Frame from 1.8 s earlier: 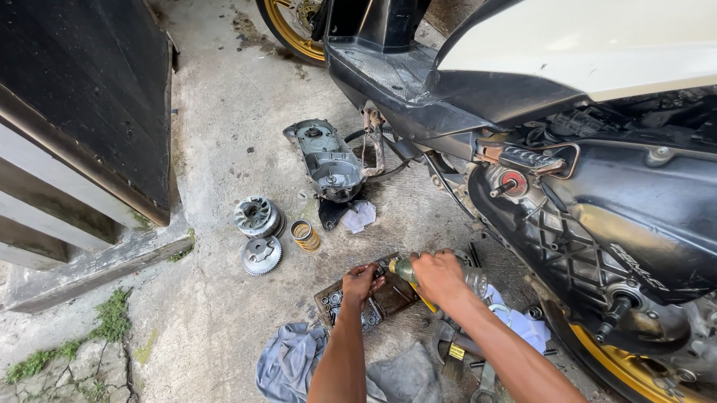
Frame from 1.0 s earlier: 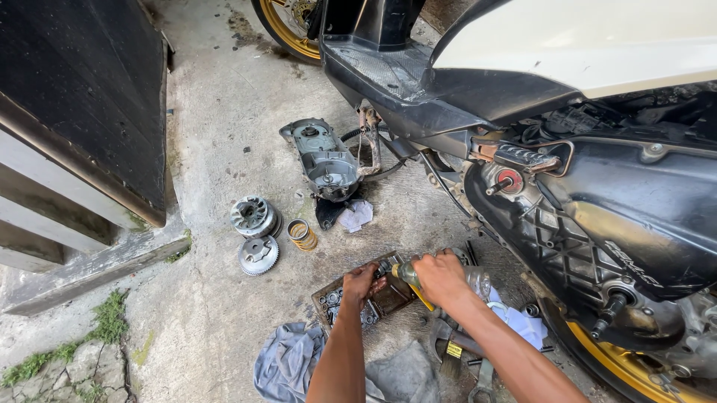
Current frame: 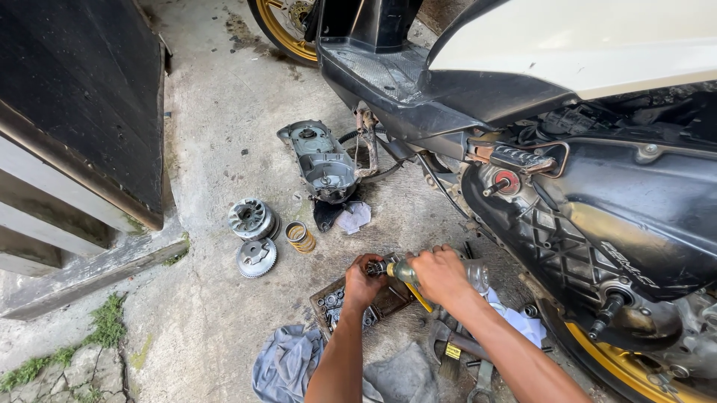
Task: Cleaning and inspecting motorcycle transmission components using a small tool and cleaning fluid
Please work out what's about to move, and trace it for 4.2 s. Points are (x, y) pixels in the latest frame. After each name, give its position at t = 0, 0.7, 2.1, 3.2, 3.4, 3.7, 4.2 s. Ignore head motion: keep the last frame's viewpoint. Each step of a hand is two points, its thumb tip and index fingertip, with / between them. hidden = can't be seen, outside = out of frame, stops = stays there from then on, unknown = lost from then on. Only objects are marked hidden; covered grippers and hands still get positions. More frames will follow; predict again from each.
left hand: (385, 280)/(383, 262) (388, 282)/(384, 265) (375, 269)/(371, 281) (376, 266)/(376, 278) (376, 266)/(375, 277) (389, 279)/(379, 270) (390, 284)/(385, 268)
right hand: (425, 285)/(418, 265) (434, 284)/(429, 261) (425, 287)/(427, 272) (425, 287)/(422, 268) (430, 287)/(427, 268) (437, 287)/(433, 269) (429, 287)/(422, 268)

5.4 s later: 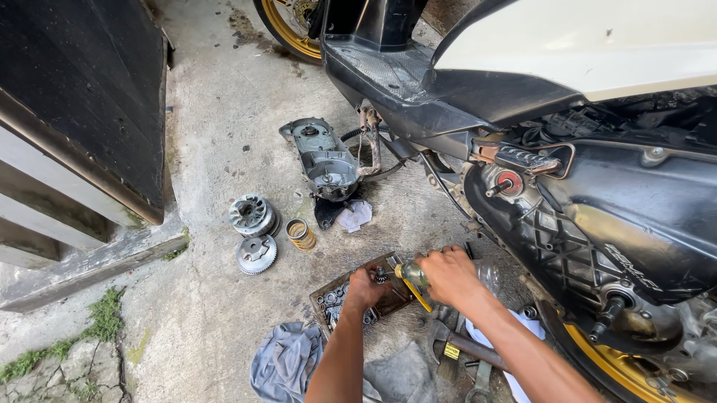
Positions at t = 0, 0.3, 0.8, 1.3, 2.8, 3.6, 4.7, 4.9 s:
small cylindrical metal gear assembly: (380, 276) (381, 275) (381, 275) (379, 267) (377, 264) (369, 267) (385, 263) (381, 260)
left hand: (391, 286)/(383, 273) (392, 288)/(382, 275) (389, 288)/(379, 274) (386, 277)/(377, 261) (372, 256)/(366, 277) (377, 279)/(373, 261) (391, 283)/(384, 264) (384, 275)/(379, 256)
right hand: (432, 288)/(428, 268) (433, 286)/(428, 266) (435, 285)/(428, 263) (432, 282)/(426, 265) (427, 277)/(416, 259) (424, 282)/(416, 264) (435, 284)/(427, 260) (433, 286)/(427, 262)

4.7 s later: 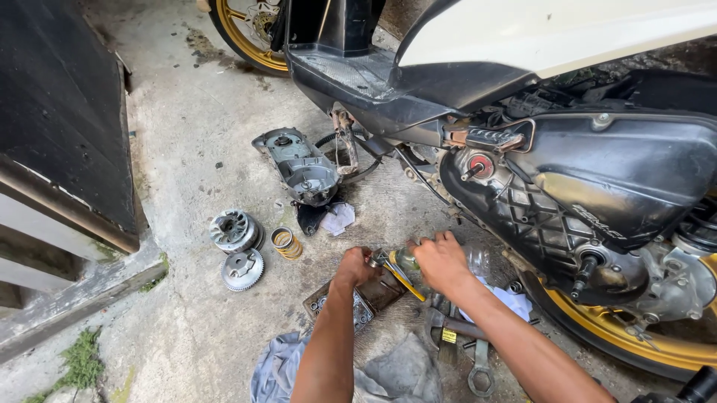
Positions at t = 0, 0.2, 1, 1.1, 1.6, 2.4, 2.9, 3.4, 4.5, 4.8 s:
clear plastic bottle with yellow cap: (438, 261) (437, 263) (437, 261) (434, 263) (437, 242) (450, 231) (407, 217) (399, 232) stops
small cylindrical metal gear assembly: (375, 260) (371, 257) (378, 261) (376, 261) (380, 262) (385, 256) (308, 270) (299, 292) (317, 295) (319, 300)
left hand: (383, 278)/(375, 261) (376, 271)/(368, 255) (382, 278)/(376, 258) (380, 280)/(375, 259) (385, 274)/(381, 256) (396, 264)/(385, 253) (322, 278)/(308, 264) (314, 301)/(300, 286) (331, 298)/(314, 288) (335, 307)/(317, 293)
right hand: (427, 271)/(416, 249) (426, 273)/(417, 251) (426, 271)/(414, 251) (422, 273)/(413, 254) (427, 247)/(410, 235) (439, 243)/(422, 227) (398, 233)/(405, 212) (386, 244)/(403, 225) (398, 294)/(402, 289) (390, 291)/(393, 287)

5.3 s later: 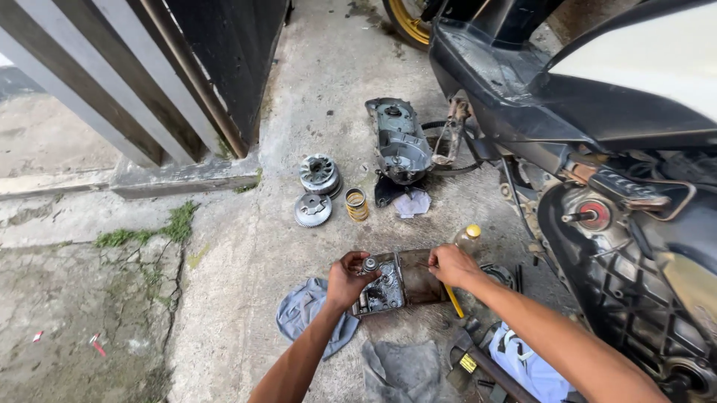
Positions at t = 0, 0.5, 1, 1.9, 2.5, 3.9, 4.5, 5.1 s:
small cylindrical metal gear assembly: (367, 266) (368, 286) (366, 225) (373, 254) (362, 254) (375, 266) stops
small thin metal tool: (426, 265) (424, 269) (413, 232) (411, 238) (419, 252) (405, 256) (392, 262) (389, 263)
left hand: (380, 274)/(368, 258) (382, 287)/(365, 281) (382, 231)/(364, 219) (385, 266)/(376, 242) (381, 262)/(365, 246) (392, 275)/(379, 254) stops
right hand: (430, 268)/(430, 266) (423, 278)/(424, 273) (414, 248)/(420, 240) (414, 246)/(410, 239) (416, 259)/(420, 254) (409, 259)/(404, 253) (401, 267)/(394, 266) (396, 270)/(391, 270)

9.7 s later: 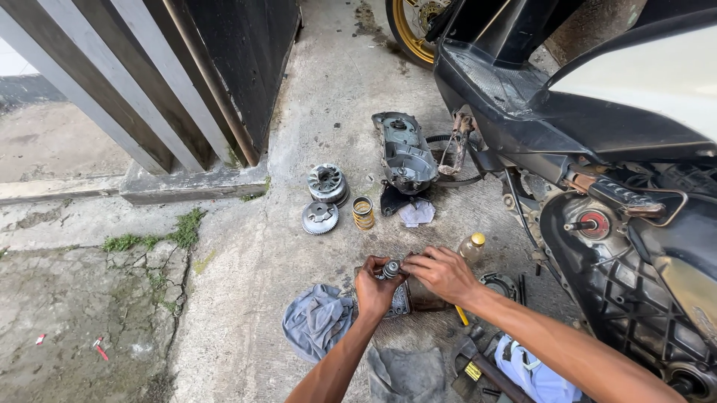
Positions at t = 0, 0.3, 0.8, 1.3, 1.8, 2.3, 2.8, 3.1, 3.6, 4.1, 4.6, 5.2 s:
right hand: (412, 270)/(407, 270) (413, 267)/(408, 266) (418, 266)/(411, 264) (415, 265)/(410, 262) (411, 277)/(404, 275) (405, 283)/(400, 278) (403, 284)/(399, 279) (402, 278)/(399, 273) (403, 277)/(400, 272) stops

